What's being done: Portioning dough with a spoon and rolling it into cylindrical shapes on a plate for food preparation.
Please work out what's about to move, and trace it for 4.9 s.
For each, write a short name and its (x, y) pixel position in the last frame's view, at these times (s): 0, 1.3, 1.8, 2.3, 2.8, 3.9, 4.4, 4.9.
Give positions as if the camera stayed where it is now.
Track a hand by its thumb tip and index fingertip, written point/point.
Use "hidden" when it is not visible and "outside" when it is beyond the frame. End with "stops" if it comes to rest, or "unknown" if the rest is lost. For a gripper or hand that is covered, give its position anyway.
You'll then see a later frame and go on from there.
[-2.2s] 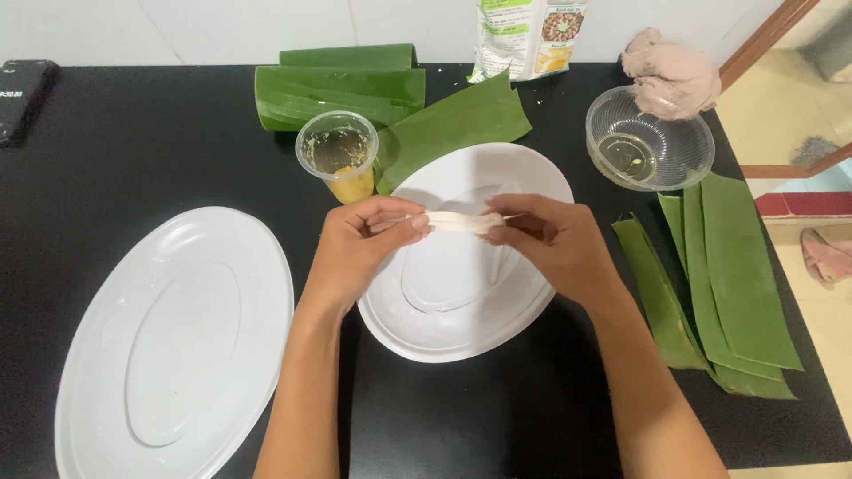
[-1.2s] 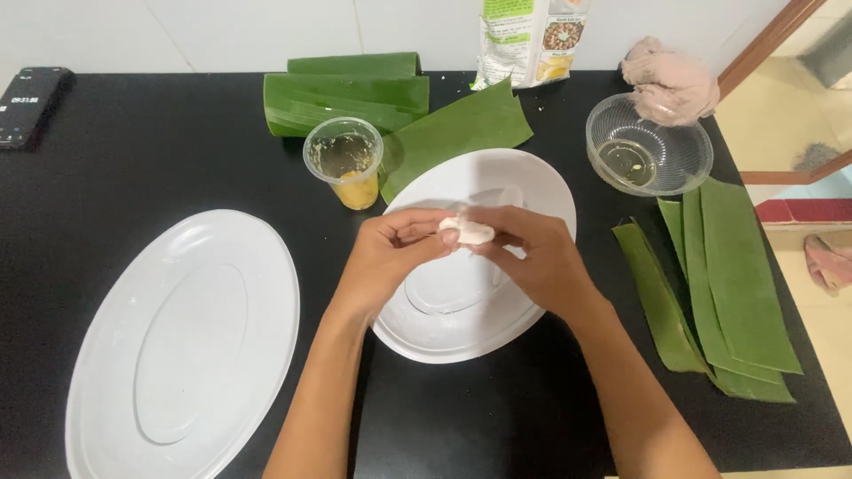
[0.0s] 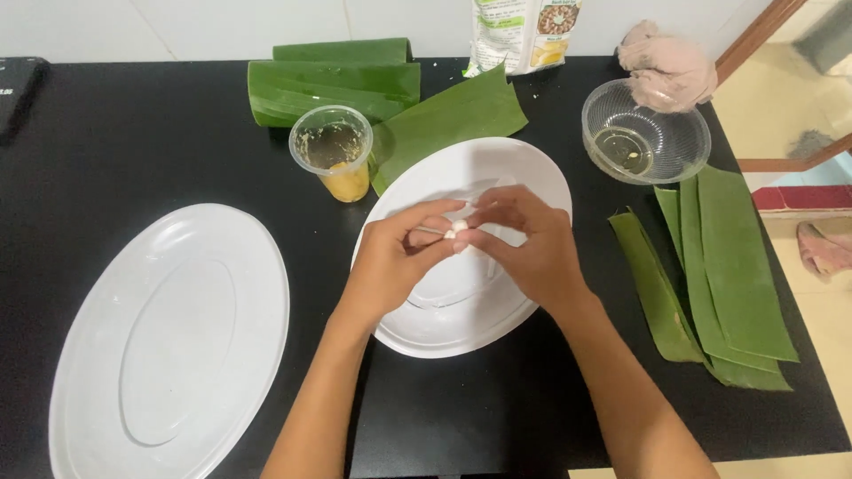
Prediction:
left hand: (465, 249)/(464, 206) (423, 239)/(430, 206) (451, 226)/(450, 195) (433, 230)/(435, 206) (423, 227)/(422, 200) (426, 226)/(422, 200) (459, 245)/(459, 209) (444, 221)/(442, 198)
right hand: (462, 233)/(465, 214) (501, 219)/(497, 195) (458, 245)/(454, 207) (486, 219)/(476, 198) (504, 214)/(490, 202) (493, 225)/(485, 197) (469, 225)/(469, 212) (471, 229)/(465, 202)

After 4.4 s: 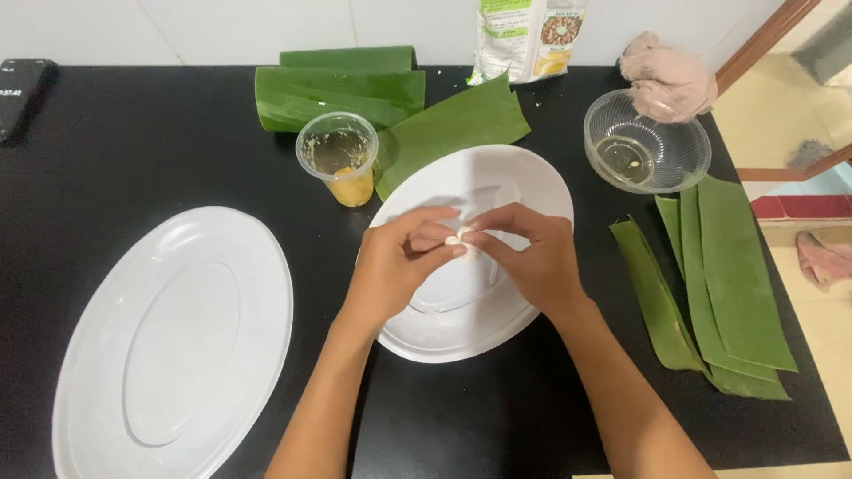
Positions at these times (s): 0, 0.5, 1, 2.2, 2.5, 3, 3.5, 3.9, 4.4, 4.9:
small piece of white dough: (461, 239) (457, 226) (466, 220) (462, 230) (463, 220) (463, 239) (458, 226) (456, 226) (462, 225) (470, 233)
left hand: (462, 253)/(461, 217) (447, 229)/(445, 206) (430, 233)/(433, 211) (436, 236)/(436, 212) (424, 235)/(423, 212) (458, 255)/(458, 220) (444, 230)/(446, 206) (433, 235)/(433, 213) (426, 238)/(433, 217) (463, 231)/(460, 204)
right hand: (471, 233)/(471, 220) (474, 237)/(468, 210) (492, 235)/(487, 204) (490, 234)/(481, 211) (498, 233)/(493, 205) (472, 240)/(472, 214) (474, 240)/(470, 214) (498, 228)/(490, 209) (503, 220)/(502, 198) (462, 248)/(460, 217)

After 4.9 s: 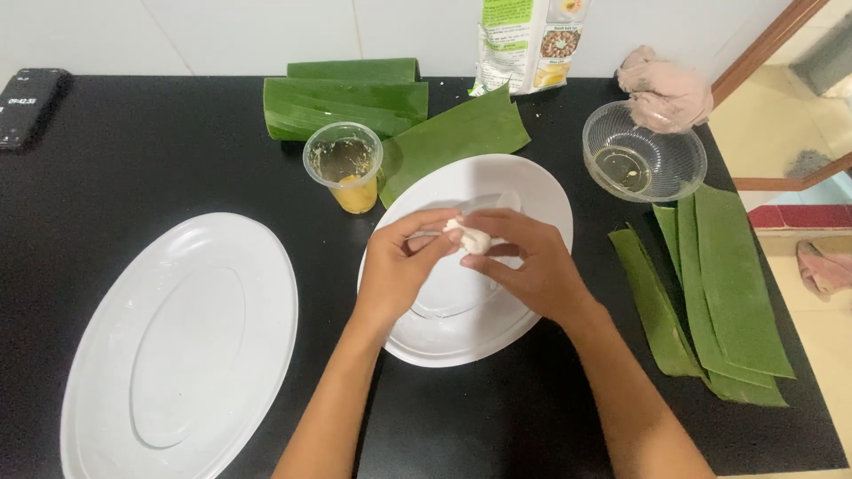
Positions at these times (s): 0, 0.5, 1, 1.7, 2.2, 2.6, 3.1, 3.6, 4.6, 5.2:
left hand: (464, 236)/(461, 210) (437, 235)/(442, 217) (464, 257)/(465, 224) (453, 241)/(451, 214) (432, 236)/(434, 210) (466, 253)/(462, 210) (451, 240)/(450, 213) (439, 244)/(442, 218) (454, 242)/(456, 212) (457, 251)/(457, 222)
right hand: (463, 253)/(462, 223) (493, 234)/(487, 213) (479, 235)/(477, 218) (485, 238)/(477, 215) (495, 231)/(488, 216) (462, 248)/(462, 224) (474, 245)/(470, 217) (488, 242)/(485, 220) (479, 235)/(470, 213) (481, 240)/(474, 224)

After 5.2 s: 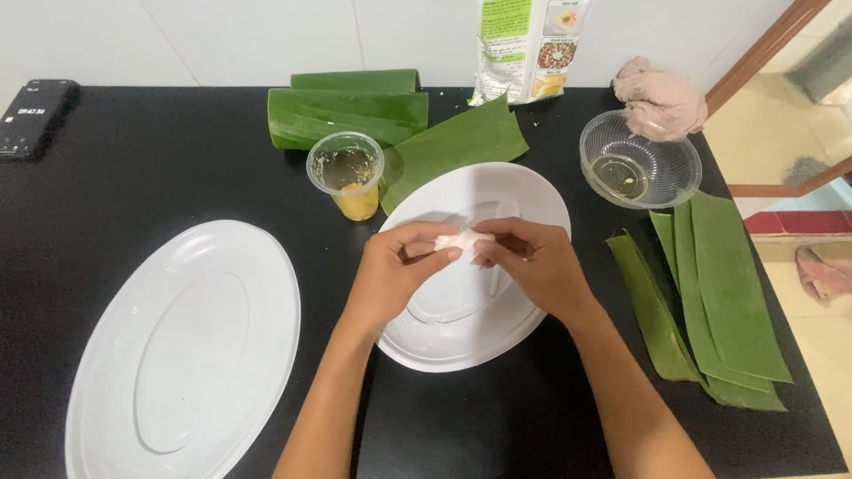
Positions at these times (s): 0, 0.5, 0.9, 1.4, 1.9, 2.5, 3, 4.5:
small piece of white dough: (463, 241) (460, 238) (465, 242) (466, 237) (430, 259) hidden hidden hidden
left hand: (457, 257)/(457, 229) (454, 259)/(453, 229) (469, 239)/(465, 223) (444, 228)/(454, 215) (417, 206)/(440, 188) (367, 204)/(399, 154) (359, 172)/(427, 116) (404, 192)/(461, 149)
right hand: (481, 247)/(474, 231) (486, 234)/(489, 221) (468, 249)/(460, 231) (480, 246)/(475, 225) (441, 268)/(421, 224) (411, 281)/(387, 206) (386, 274)/(409, 149) (409, 346)/(404, 188)

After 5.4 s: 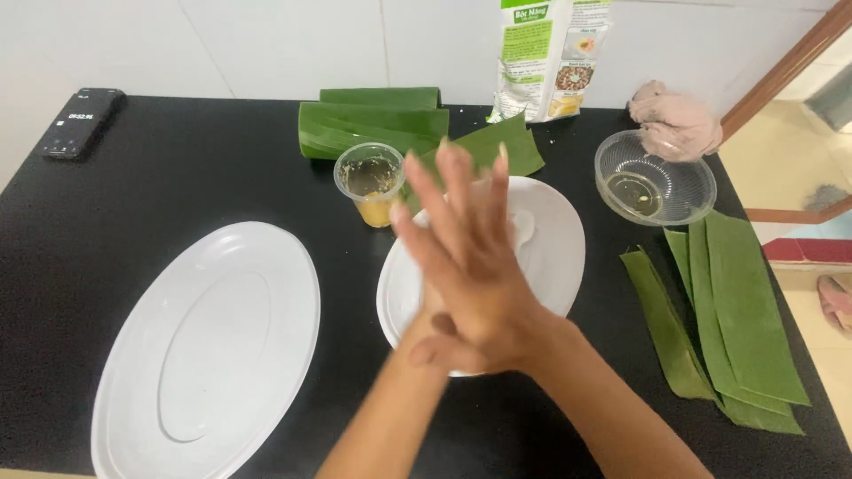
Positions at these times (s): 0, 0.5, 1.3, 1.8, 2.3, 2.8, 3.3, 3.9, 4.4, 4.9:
small piece of white dough: hidden (459, 283) (462, 285) (464, 286) (461, 296) (443, 293) (437, 291) hidden hidden (461, 270)
left hand: (413, 201)/(445, 147) (391, 207)/(446, 165) (388, 221)/(439, 166) (397, 214)/(455, 174) (392, 226)/(460, 189) (387, 195)/(469, 183) (445, 202)/(473, 175) (415, 228)/(485, 189) (404, 241)/(422, 199) (499, 268)/(473, 208)
right hand: (431, 340)/(422, 194) (427, 289)/(443, 194) (438, 355)/(467, 194) (451, 312)/(473, 163) (426, 295)/(452, 152) (432, 287)/(409, 249) (448, 323)/(447, 261) (432, 251)/(438, 157) (405, 307)/(403, 219) (499, 280)/(488, 202)

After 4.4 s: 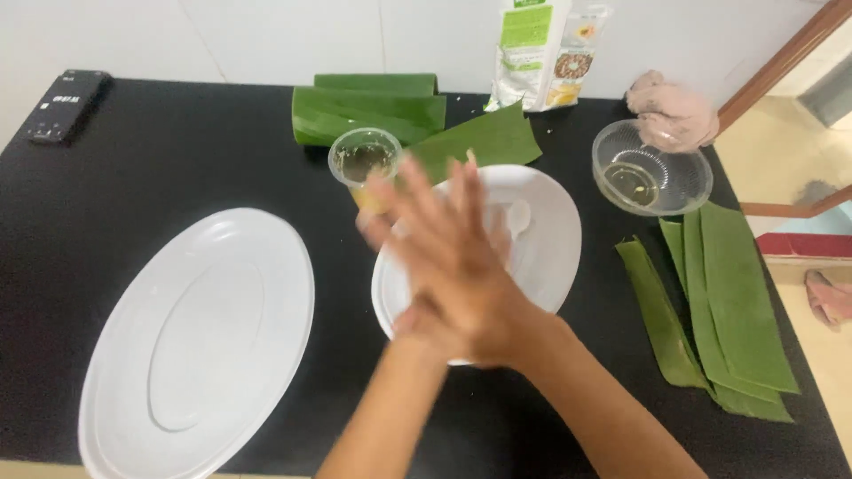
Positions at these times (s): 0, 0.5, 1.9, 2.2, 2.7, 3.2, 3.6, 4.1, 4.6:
small piece of white dough: hidden (459, 258) (485, 264) (482, 259) (481, 269) (487, 262) (475, 258) (476, 240) (476, 238)
left hand: (401, 229)/(419, 187) (498, 256)/(472, 196) (492, 259)/(479, 199) (495, 260)/(476, 196) (493, 264)/(470, 197) (489, 262)/(466, 195) (465, 247)/(462, 218) (483, 251)/(477, 224) (477, 242)/(481, 223)
right hand: (403, 293)/(401, 205) (498, 268)/(487, 189) (474, 298)/(468, 221) (474, 290)/(464, 231) (473, 289)/(461, 232) (483, 273)/(465, 242) (476, 297)/(465, 232) (487, 258)/(479, 229) (496, 248)/(490, 228)

